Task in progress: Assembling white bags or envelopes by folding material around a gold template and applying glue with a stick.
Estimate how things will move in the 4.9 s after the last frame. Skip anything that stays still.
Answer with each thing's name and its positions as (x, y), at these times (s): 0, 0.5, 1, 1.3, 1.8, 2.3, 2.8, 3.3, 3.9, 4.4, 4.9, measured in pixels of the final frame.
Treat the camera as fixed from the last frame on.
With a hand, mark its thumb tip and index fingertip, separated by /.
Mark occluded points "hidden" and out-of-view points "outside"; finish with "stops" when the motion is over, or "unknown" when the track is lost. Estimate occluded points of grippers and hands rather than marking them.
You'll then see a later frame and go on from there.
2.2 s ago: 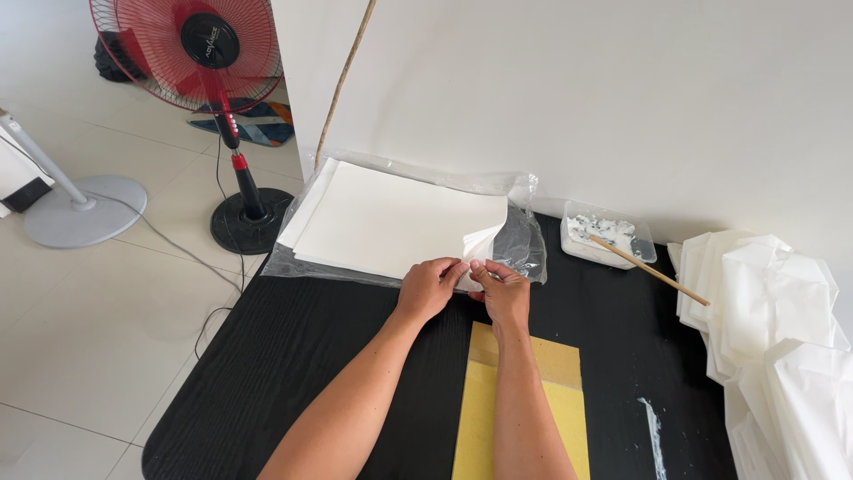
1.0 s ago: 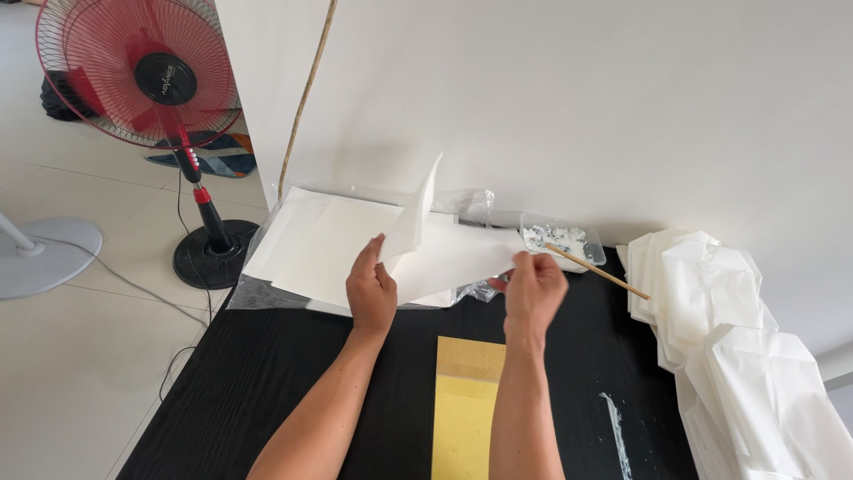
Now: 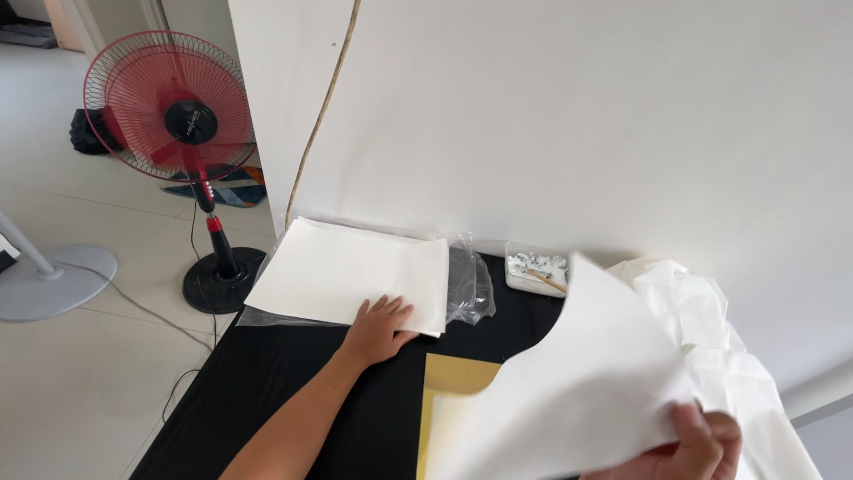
white paper sheet: (580, 387) (456, 426) (377, 443) (333, 457) outside outside outside outside outside outside outside
gold cardboard template: (456, 379) (456, 379) (456, 379) outside (501, 448) outside outside outside (431, 460) (441, 452) (446, 451)
left hand: (410, 327)/(413, 303) (436, 453)/(423, 410) outside/(342, 457) outside/(303, 455) outside outside/(379, 475) outside/(366, 464) outside outside outside/(381, 457) outside/(382, 455)
right hand: (684, 413)/(682, 451) (598, 459)/(588, 478) outside outside (567, 469)/(558, 465) outside (506, 476)/(524, 462) (470, 443)/(496, 414) outside/(494, 472) outside/(494, 474) outside/(492, 476)

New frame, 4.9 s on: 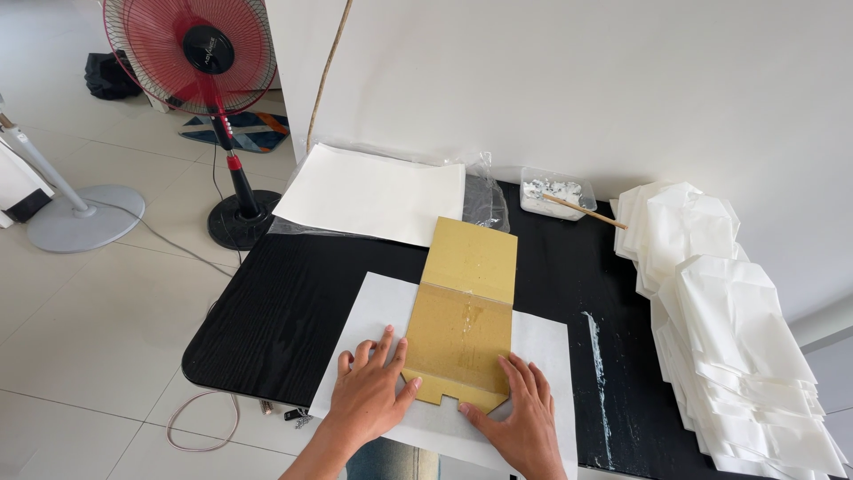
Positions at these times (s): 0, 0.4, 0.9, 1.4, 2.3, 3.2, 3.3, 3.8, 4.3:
white paper sheet: (450, 371) (449, 370) (450, 372) (451, 369) (468, 381) (462, 378) (461, 376) (469, 350) (467, 348)
gold cardboard template: (464, 311) (464, 311) (464, 310) (463, 310) (474, 313) (476, 306) (477, 305) (476, 286) (475, 276)
left hand: (417, 379)/(403, 341) (398, 367)/(382, 334) (336, 383)/(318, 402) (365, 305)/(355, 327) (449, 314)/(437, 331) (445, 358)/(449, 322) (445, 358)/(451, 317) (457, 372)/(456, 300) (455, 377)/(457, 307)
right hand: (462, 403)/(501, 359) (462, 401)/(501, 358) (463, 401)/(499, 361) (468, 409)/(497, 362) (475, 409)/(477, 393) (483, 400)/(490, 384) (483, 401)/(494, 380) (494, 354)/(509, 337) (470, 290)/(487, 297)

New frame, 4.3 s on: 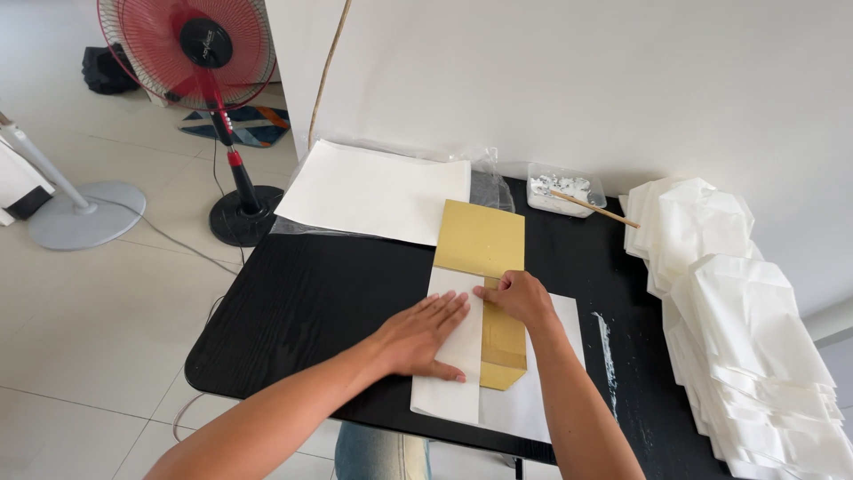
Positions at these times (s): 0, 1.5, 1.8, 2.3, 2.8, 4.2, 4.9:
white paper sheet: (477, 353) (483, 354) (481, 353) (486, 354) (482, 353) (483, 355) (494, 367)
gold cardboard template: (485, 280) (490, 284) (491, 286) (488, 257) stops
left hand: (467, 386)/(467, 312) (457, 400)/(474, 297) (477, 384)/(472, 296) (491, 397)/(481, 304) (456, 466)/(477, 397) (487, 353)/(475, 288) unknown
right hand: (479, 293)/(497, 300) (479, 294)/(501, 300) (484, 291)/(499, 299) (481, 292)/(497, 298) (475, 291)/(508, 295) (490, 296)/(502, 300) (538, 311)/(559, 299)

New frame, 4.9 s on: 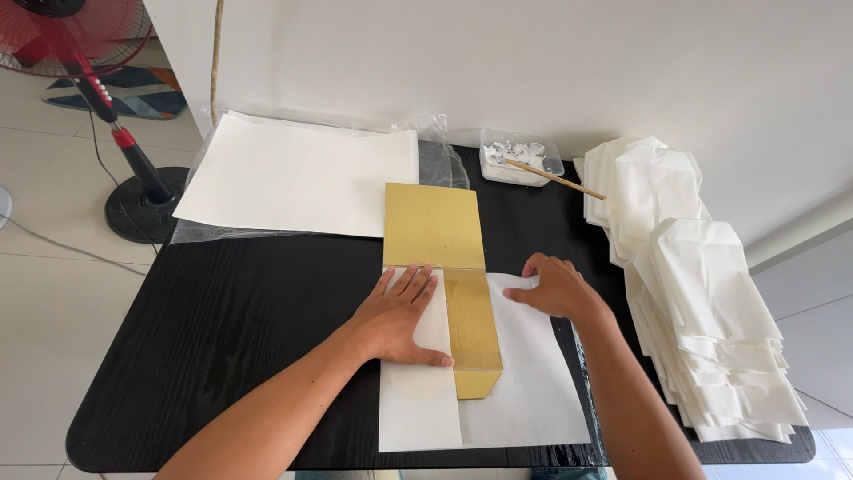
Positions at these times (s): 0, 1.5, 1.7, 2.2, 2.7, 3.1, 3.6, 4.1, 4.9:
right hand: (504, 299)/(524, 281) (469, 277)/(474, 312) (504, 279)/(503, 288) (499, 323)/(493, 302) (495, 350)/(489, 333) (486, 468)/(498, 386) (486, 446)/(480, 438) (483, 451)/(476, 446) outside/(470, 460)

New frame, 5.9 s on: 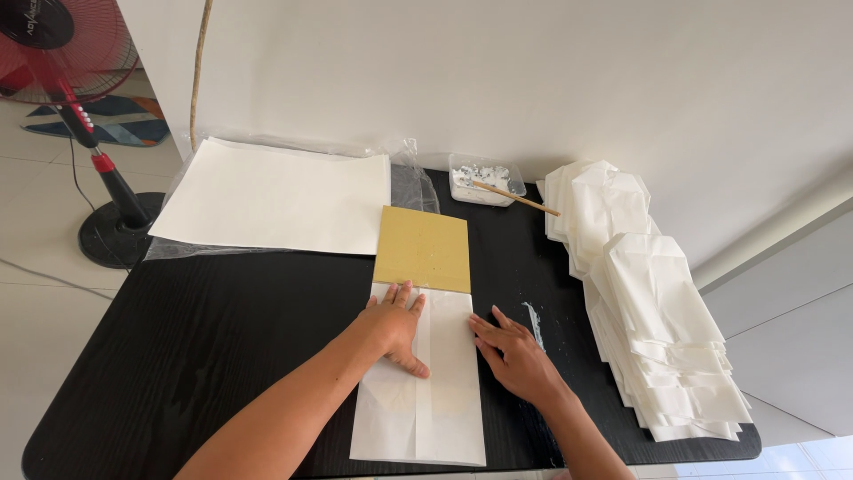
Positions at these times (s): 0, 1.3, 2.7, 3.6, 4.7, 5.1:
white paper sheet: (420, 371) (419, 367) (444, 384) (451, 386) (462, 381) (462, 381)
left hand: (428, 382)/(422, 295) (427, 380)/(421, 294) (425, 383)/(420, 289) (507, 372)/(517, 325) (510, 366)/(522, 325) (515, 364)/(523, 325)
right hand: (480, 343)/(470, 320) outside/(478, 470) (525, 455)/(528, 435) (529, 456)/(524, 452) (616, 357)/(610, 362) (538, 199)/(541, 211)

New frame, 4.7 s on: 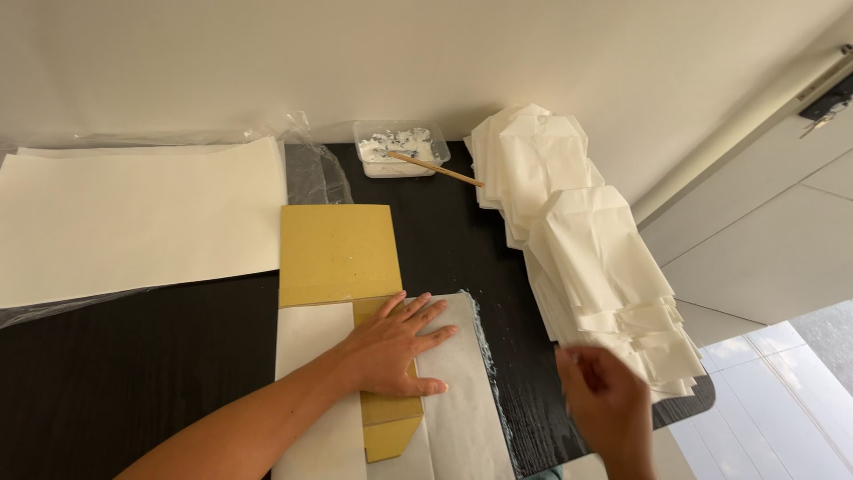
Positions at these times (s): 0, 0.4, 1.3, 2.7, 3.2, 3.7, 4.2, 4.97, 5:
wooden glue stick: (436, 168) (442, 173) (516, 203) (560, 395) (578, 388) (556, 381) (584, 432) (547, 394) (550, 398)
right hand: (559, 357)/(555, 361) (453, 176)/(462, 187) (536, 212)/(533, 206) (572, 426)/(561, 406) (602, 416)/(593, 400) (572, 401)/(563, 387) (598, 453)/(588, 434) (559, 428)/(547, 404) (560, 432)/(549, 408)

